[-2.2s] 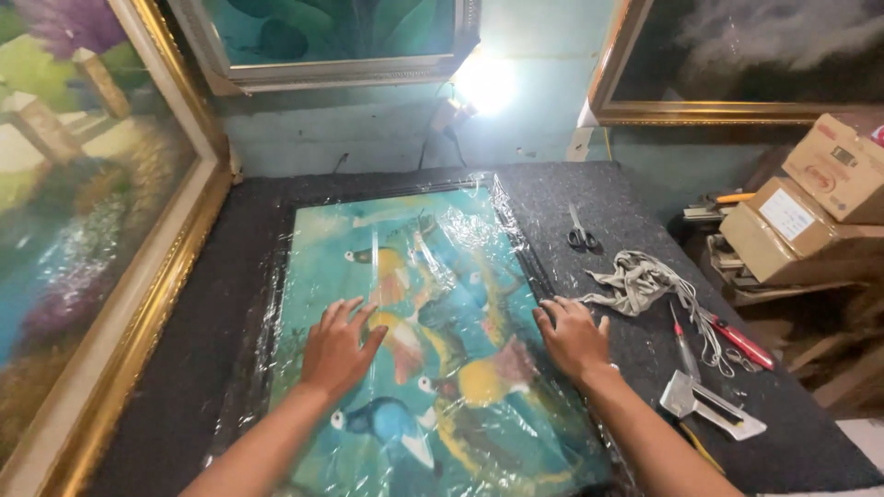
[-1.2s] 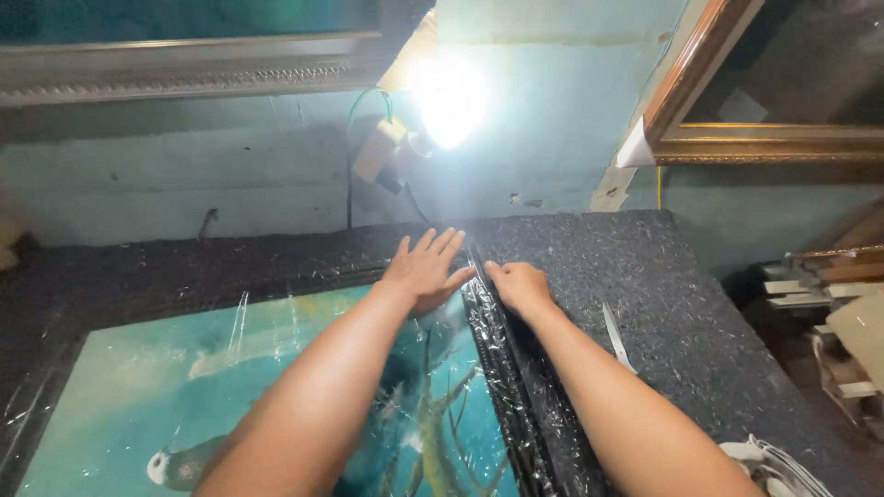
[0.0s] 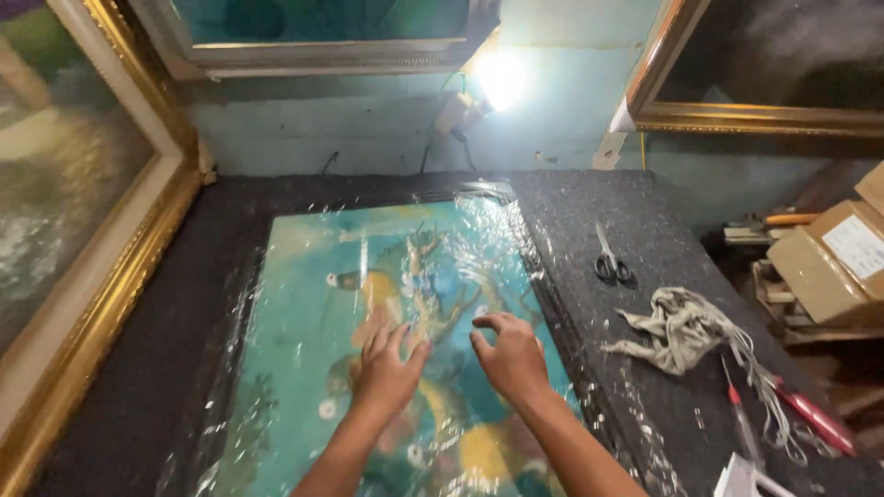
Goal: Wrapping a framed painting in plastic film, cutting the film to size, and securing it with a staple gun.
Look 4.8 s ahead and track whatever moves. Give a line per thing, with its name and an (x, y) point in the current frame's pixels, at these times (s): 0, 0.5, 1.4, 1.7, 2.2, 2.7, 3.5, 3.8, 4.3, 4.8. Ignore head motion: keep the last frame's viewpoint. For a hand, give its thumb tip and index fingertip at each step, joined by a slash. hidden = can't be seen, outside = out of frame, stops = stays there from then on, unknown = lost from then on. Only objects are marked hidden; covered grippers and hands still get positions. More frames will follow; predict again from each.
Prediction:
black-framed bird painting: (401, 359) (401, 359) (394, 349) (395, 331) (378, 145) (356, 58) (356, 71) (361, 73) (365, 66) (358, 67)
clear plastic film: (421, 345) (397, 425) (389, 419) (396, 437) (378, 318) hidden hidden hidden hidden hidden
left hand: (425, 340)/(407, 325) outside outside outside unknown
right hand: (475, 330)/(476, 322) outside outside outside unknown

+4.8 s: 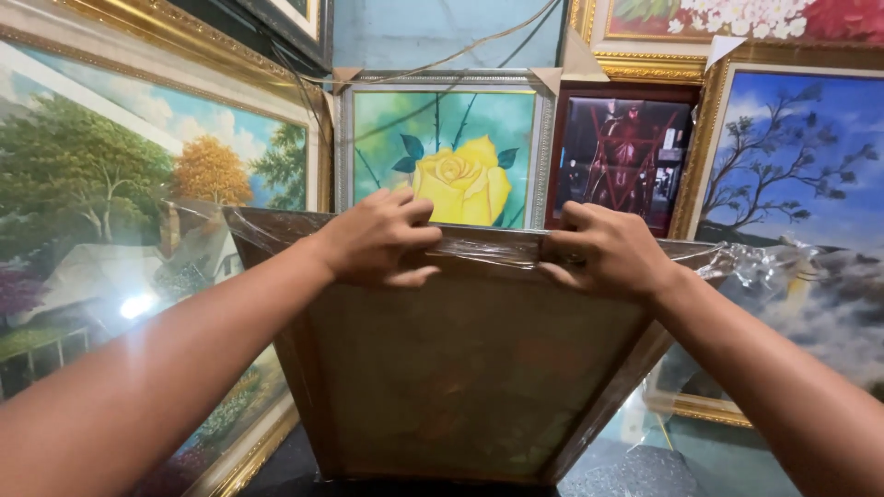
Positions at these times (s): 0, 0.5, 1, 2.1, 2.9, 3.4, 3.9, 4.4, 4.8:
black-framed bird painting: (459, 359) (457, 348) (457, 339) (452, 340) (449, 336) (449, 330) (449, 323) (445, 317) (450, 315)
clear plastic film: (483, 251) (478, 241) (485, 231) (485, 244) (481, 233) (482, 227) (486, 221) (481, 219) (475, 222)
left hand: (430, 266)/(427, 244) (437, 261)/(436, 207) (433, 239)/(450, 211) (439, 243)/(441, 246) (465, 238)/(463, 212) (459, 227)/(466, 212) (461, 220)/(466, 211) (450, 215)/(457, 215) (453, 219)/(443, 227)
right hand: (547, 267)/(558, 252) (541, 274)/(520, 212) (540, 243)/(520, 213) (546, 251)/(541, 250) (510, 246)/(506, 208) (515, 234)/(502, 211) (517, 223)/(507, 212) (516, 217)/(511, 213) (513, 226)/(509, 228)

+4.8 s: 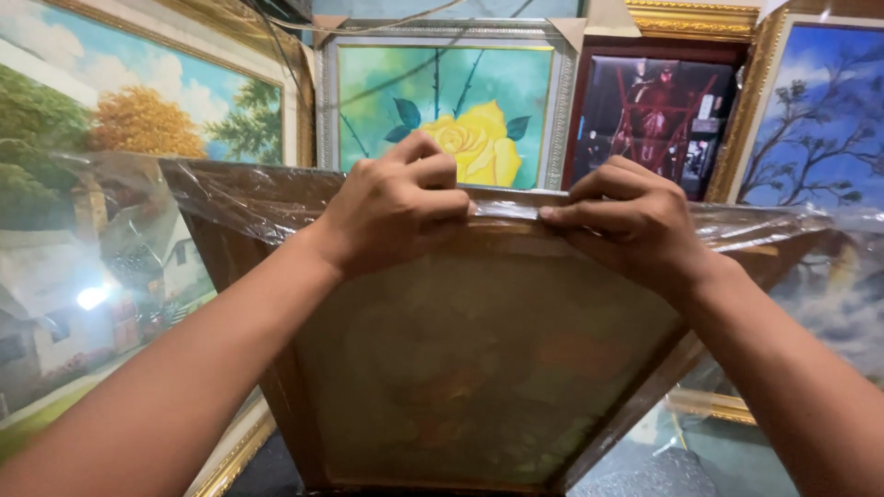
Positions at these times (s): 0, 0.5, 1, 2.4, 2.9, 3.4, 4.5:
black-framed bird painting: (463, 345) (462, 332) (465, 333) hidden hidden hidden (455, 369)
clear plastic film: (500, 210) (508, 192) (505, 182) hidden hidden hidden (512, 213)
metal staple gun with yellow handle: hidden hidden hidden outside outside outside (561, 240)
left hand: (468, 205)/(453, 216) (498, 191)/(456, 171) (499, 182)/(452, 182) unknown
right hand: (554, 216)/(551, 218) (533, 196)/(566, 175) (522, 183)/(522, 172) outside outside outside (549, 271)/(590, 242)

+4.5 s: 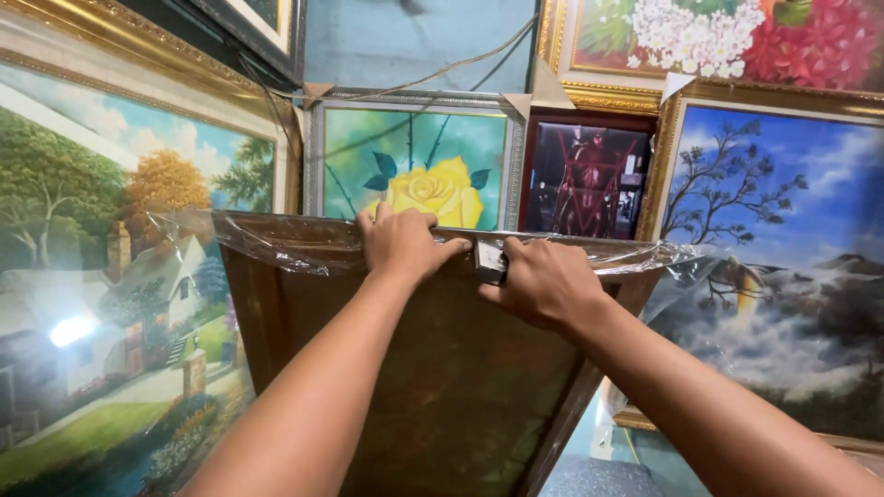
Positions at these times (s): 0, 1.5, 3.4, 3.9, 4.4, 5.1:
black-framed bird painting: (421, 366) (423, 367) (458, 351) (448, 387) (456, 361) (493, 459)
clear plastic film: (463, 244) (450, 249) (570, 262) (493, 303) (495, 277) (501, 445)
metal staple gun with yellow handle: (492, 262) (464, 264) outside stops
left hand: (462, 242)/(434, 227) (444, 240)/(446, 227) (470, 281)/(455, 250) (454, 334)/(450, 287) (411, 325)/(385, 279) (472, 401)/(462, 430)
right hand: (487, 285)/(517, 265) (471, 292)/(490, 261) outside (616, 411)/(678, 364) (630, 391)/(644, 355) (474, 447)/(470, 422)

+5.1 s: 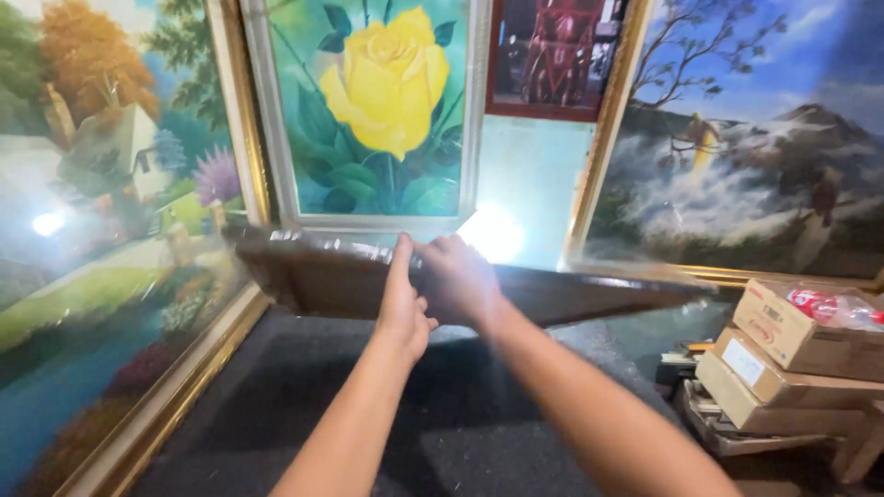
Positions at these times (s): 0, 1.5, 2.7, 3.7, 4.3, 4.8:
black-framed bird painting: (442, 287) (412, 415) (412, 415) (410, 418) (413, 411) (426, 332)
clear plastic film: (442, 269) (413, 442) (412, 435) (411, 429) (414, 418) (422, 320)
left hand: (402, 219)/(408, 259) outside outside outside outside (358, 331)/(370, 307)
right hand: (423, 278)/(418, 256) outside outside outside outside/(448, 489) (487, 328)/(477, 315)

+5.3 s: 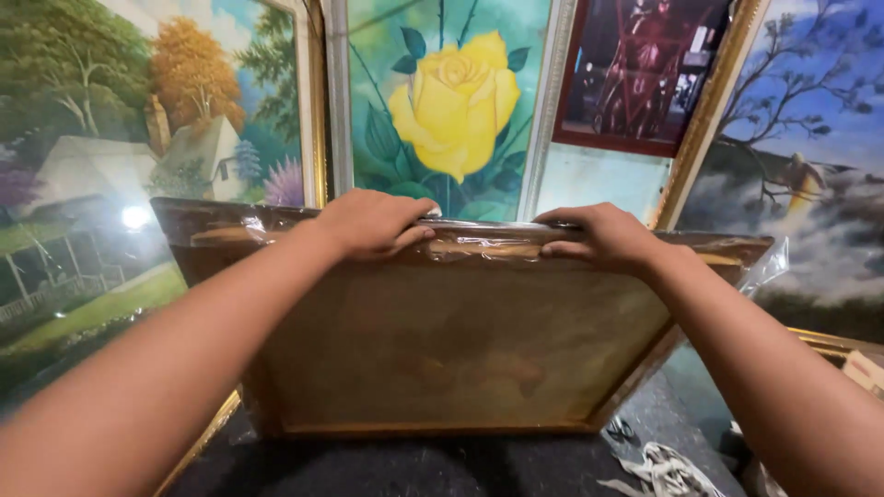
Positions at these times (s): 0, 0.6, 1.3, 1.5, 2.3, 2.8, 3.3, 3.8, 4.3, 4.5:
black-framed bird painting: (449, 331) (445, 326) (449, 323) (452, 326) (445, 320) (445, 318) (449, 319) (450, 319) (447, 315) (446, 310)
clear plastic film: (477, 242) (477, 232) (481, 222) (485, 226) (483, 222) (484, 221) (488, 227) (491, 226) (482, 217) (482, 212)
left hand: (429, 230)/(422, 222) (437, 261)/(440, 212) (437, 225)/(442, 211) (435, 227)/(442, 218) (464, 221)/(437, 201) (459, 224)/(460, 204) (464, 225)/(468, 214) (480, 233)/(448, 225) (457, 224)/(459, 205) (461, 215)/(465, 199)
right hand: (545, 246)/(537, 221) (534, 243)/(526, 212) (541, 222)/(530, 215) (546, 229)/(534, 222) (509, 224)/(516, 197) (515, 227)/(504, 202) (529, 224)/(515, 219) (510, 227)/(525, 232) (506, 224)/(495, 195) (510, 218)/(492, 193)

